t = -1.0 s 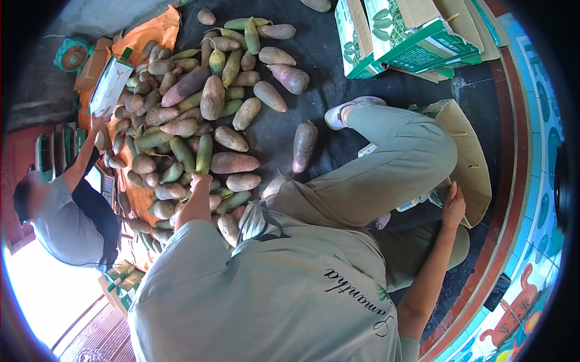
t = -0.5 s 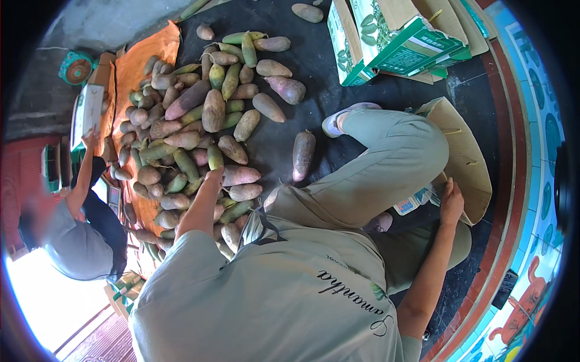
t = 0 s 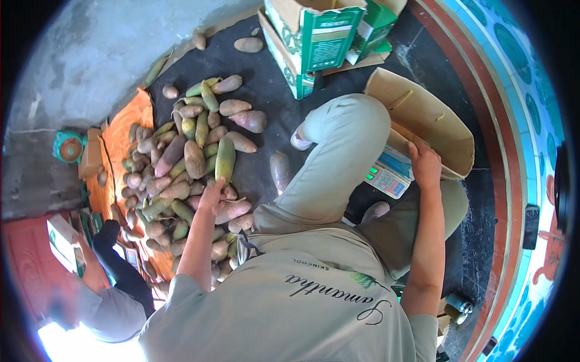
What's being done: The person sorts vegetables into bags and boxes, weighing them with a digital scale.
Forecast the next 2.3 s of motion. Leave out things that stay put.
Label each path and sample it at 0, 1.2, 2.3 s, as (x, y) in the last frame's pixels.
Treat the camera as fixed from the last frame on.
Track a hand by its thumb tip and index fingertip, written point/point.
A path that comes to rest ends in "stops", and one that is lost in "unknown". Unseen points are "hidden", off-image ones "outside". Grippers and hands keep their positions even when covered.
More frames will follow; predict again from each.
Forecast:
left hand: (225, 177)/(226, 186) (420, 139)/(419, 136) (222, 200)/(220, 198)

